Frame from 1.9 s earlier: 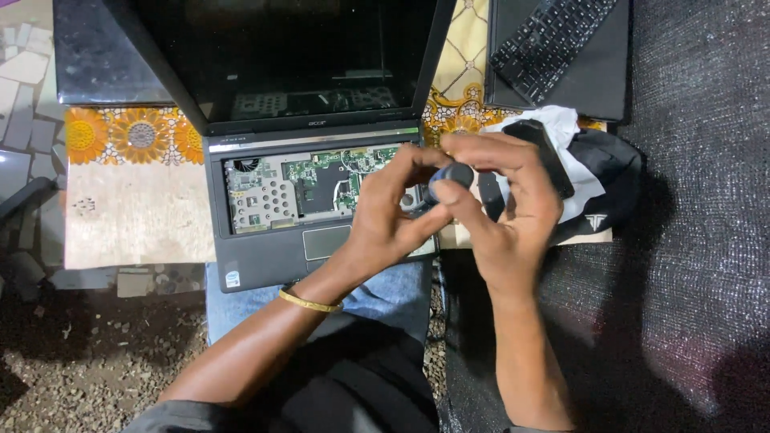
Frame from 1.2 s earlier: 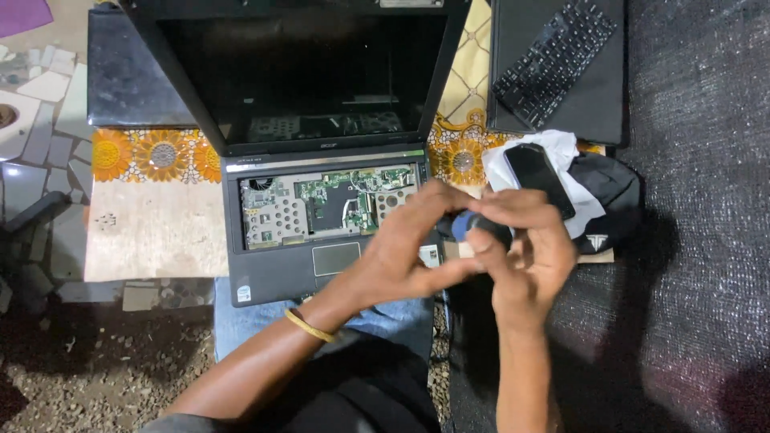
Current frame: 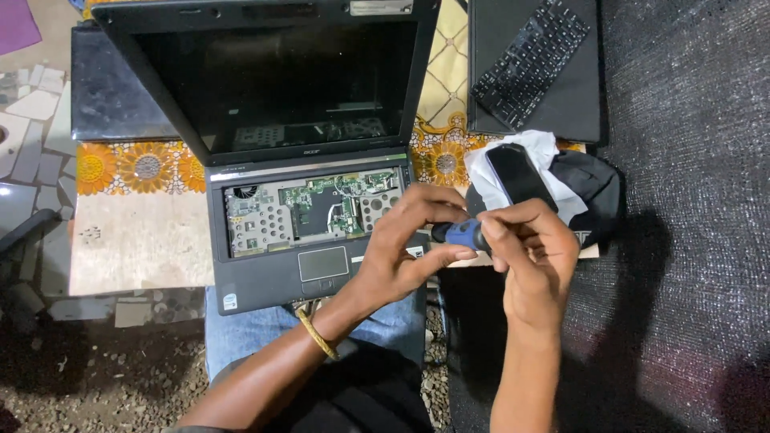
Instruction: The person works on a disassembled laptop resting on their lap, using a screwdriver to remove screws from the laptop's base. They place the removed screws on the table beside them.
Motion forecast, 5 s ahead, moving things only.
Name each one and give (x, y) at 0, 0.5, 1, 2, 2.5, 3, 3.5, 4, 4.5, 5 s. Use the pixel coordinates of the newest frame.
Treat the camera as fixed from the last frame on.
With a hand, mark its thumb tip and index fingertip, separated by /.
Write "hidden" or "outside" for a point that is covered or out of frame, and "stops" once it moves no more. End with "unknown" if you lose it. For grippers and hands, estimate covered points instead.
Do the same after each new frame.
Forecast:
blue and black screwdriver: (464, 235) (466, 236) (465, 231) (442, 227) (435, 241) (434, 221) (348, 197) (266, 207) (252, 231) (242, 229)
left hand: (477, 256)/(469, 217) (471, 245)/(470, 223) (460, 207)/(475, 237) (457, 254)/(464, 198) (445, 199)/(459, 234) (441, 162)/(457, 209) (359, 140)/(369, 187) (277, 148)/(292, 193) (267, 168)/(283, 215) (254, 168)/(270, 212)
right hand: (486, 223)/(487, 216) (492, 219)/(485, 218) (473, 218)/(464, 212) (462, 218)/(452, 210) (434, 222)/(452, 229) (441, 194)/(465, 218) (505, 202)/(479, 224) (374, 249)/(379, 226) (374, 252)/(375, 243) (368, 252)/(369, 244)

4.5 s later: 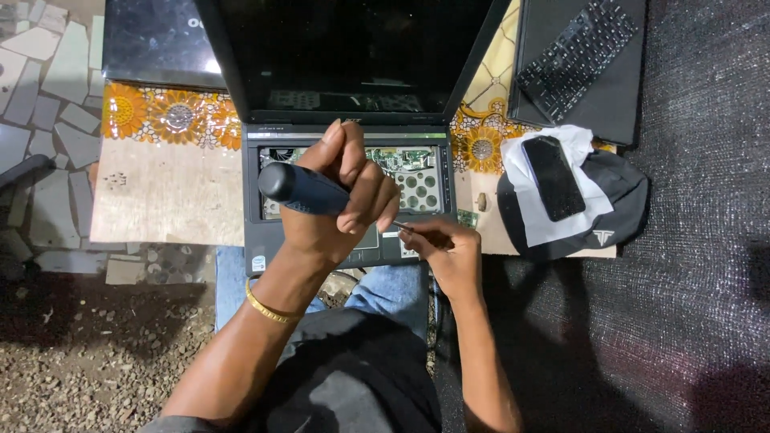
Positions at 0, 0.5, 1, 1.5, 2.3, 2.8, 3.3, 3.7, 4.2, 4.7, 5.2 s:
blue and black screwdriver: (313, 192) (303, 189) (294, 194) (270, 204) (252, 203) (255, 197) (252, 197) (242, 200) (237, 198) (240, 200) (232, 200)
left hand: (336, 128)/(346, 179) (323, 126)/(332, 175) (315, 129)/(325, 179) (284, 142)/(298, 186) (263, 144)/(279, 185) (268, 133)/(286, 178) (263, 136)/(281, 180) (254, 139)/(272, 182) (247, 136)/(267, 181) (250, 139)/(268, 182) (241, 137)/(262, 181)
right hand: (404, 231)/(406, 222) (399, 229)/(402, 222) (401, 228)/(406, 224) (485, 185)/(476, 198) (467, 183)/(464, 176) (471, 178)/(471, 171) (462, 179)/(468, 170) (460, 176)/(459, 165) (456, 179)/(463, 163) (462, 177)/(461, 172) (461, 175)/(465, 180)

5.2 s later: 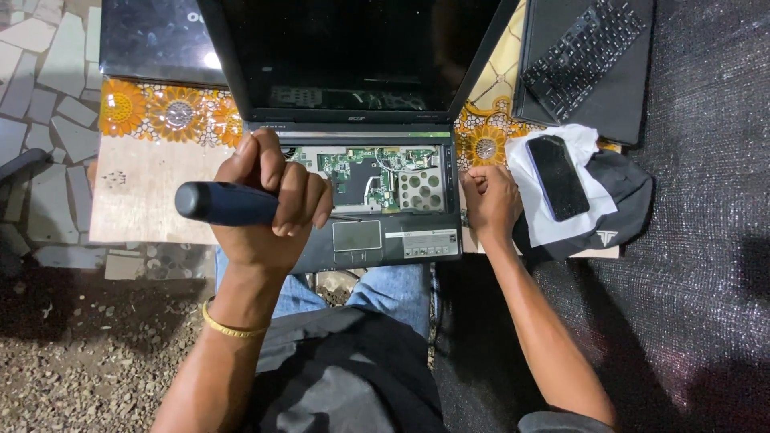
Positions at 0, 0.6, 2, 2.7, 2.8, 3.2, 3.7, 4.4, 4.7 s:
blue and black screwdriver: (237, 204) (221, 255) (269, 305) (396, 203) (408, 198) (419, 196) (419, 197) (448, 209) (452, 211)
left hand: (246, 140)/(268, 185) (241, 163)/(272, 222) (301, 202)/(322, 260) (424, 144)/(421, 187) (429, 144)/(426, 183) (440, 145)/(434, 184) (441, 148)/(435, 185) (466, 158)/(460, 197) (473, 160)/(462, 197)
right hand: (465, 175)/(469, 180) (446, 218)/(454, 205) (426, 232)/(433, 224) (457, 226)/(481, 223) (447, 222)/(466, 222) (447, 222)/(464, 224) (446, 220)/(464, 223) (446, 230)/(460, 224) (445, 231)/(454, 230)

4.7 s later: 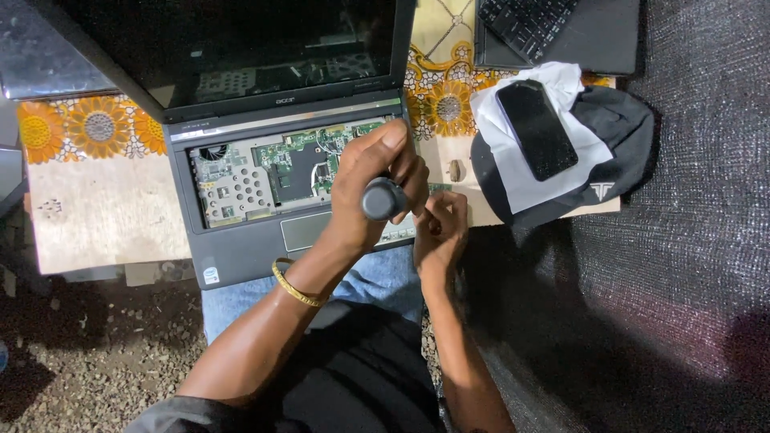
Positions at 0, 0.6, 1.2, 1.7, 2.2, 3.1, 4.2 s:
blue and black screwdriver: (385, 200) (380, 198) (368, 201) (365, 199) (365, 201) (379, 203) (375, 187)
left hand: (398, 135)/(397, 180) (395, 136)/(393, 180) (388, 133)/(389, 184) (390, 130)/(390, 184) (393, 132)/(391, 184) (397, 134)/(400, 185) (386, 124)/(390, 170)
right hand: (424, 206)/(433, 204) (426, 204)/(426, 199) (416, 202)/(420, 201) (414, 202)/(417, 201) (409, 201)/(417, 204) (412, 206)/(424, 200) (404, 202)/(421, 189)

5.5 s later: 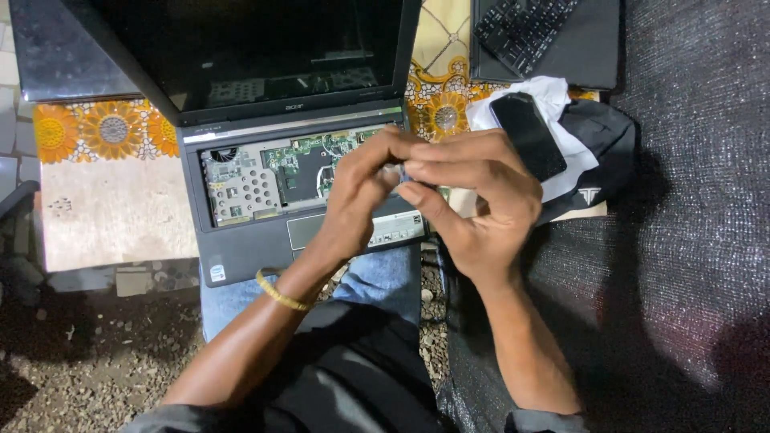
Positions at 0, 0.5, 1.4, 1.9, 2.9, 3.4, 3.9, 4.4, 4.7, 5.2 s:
blue and black screwdriver: (404, 174) (428, 170) (430, 171) (434, 186) (458, 178) (450, 161) (435, 173) (396, 165) (321, 158) (230, 186)
left hand: (397, 170)/(427, 165) (426, 198)/(444, 137) (443, 203)/(434, 153) (465, 220)/(460, 171) (476, 206)/(474, 157) (458, 166)/(477, 175) (448, 204)/(449, 150) (409, 211)/(411, 137) (354, 202)/(338, 131) (254, 211)/(241, 164)
right hand: (400, 182)/(416, 170) (446, 183)/(441, 145) (437, 161)/(473, 147) (439, 162)/(463, 162) (474, 143)/(468, 153) (473, 131)/(454, 125) (456, 149)/(450, 140) (432, 197)/(439, 194) (438, 162)/(436, 156) (452, 176)/(460, 162)

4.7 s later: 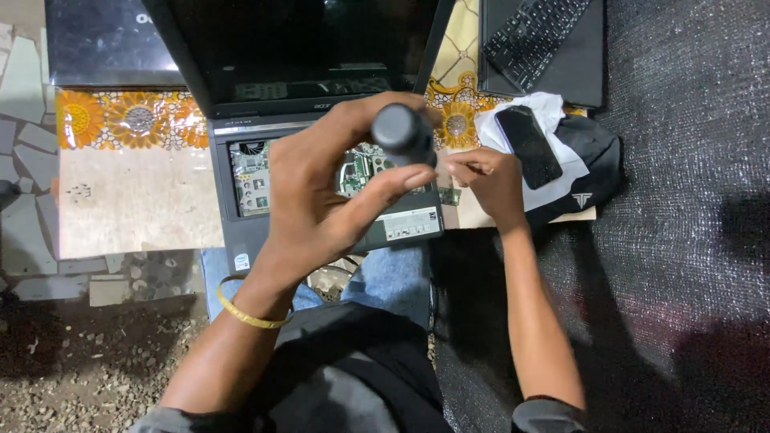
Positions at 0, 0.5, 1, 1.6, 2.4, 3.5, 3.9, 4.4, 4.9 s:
blue and black screwdriver: (405, 135) (311, 161) (262, 183) (395, 228) (388, 224) (241, 204) (158, 247) (167, 236) (180, 243)
small brownish metal piece: hidden (461, 175) (460, 195) (436, 220) (423, 218) (431, 150) stops
left hand: (434, 173)/(420, 113) (333, 184)/(319, 143) (262, 188)/(271, 158) (434, 238)/(430, 216) (428, 226)/(420, 226) (310, 187)/(303, 178) (238, 244)/(248, 213) (250, 226)/(255, 201) (269, 216)/(262, 207)
right hand: (449, 166)/(446, 161) (458, 182)/(465, 169) (476, 198)/(475, 191) (451, 232)/(456, 211) (434, 239)/(436, 236) (441, 224)/(441, 217) (428, 245)/(411, 252) (425, 246)/(412, 253) (421, 246)/(408, 253)

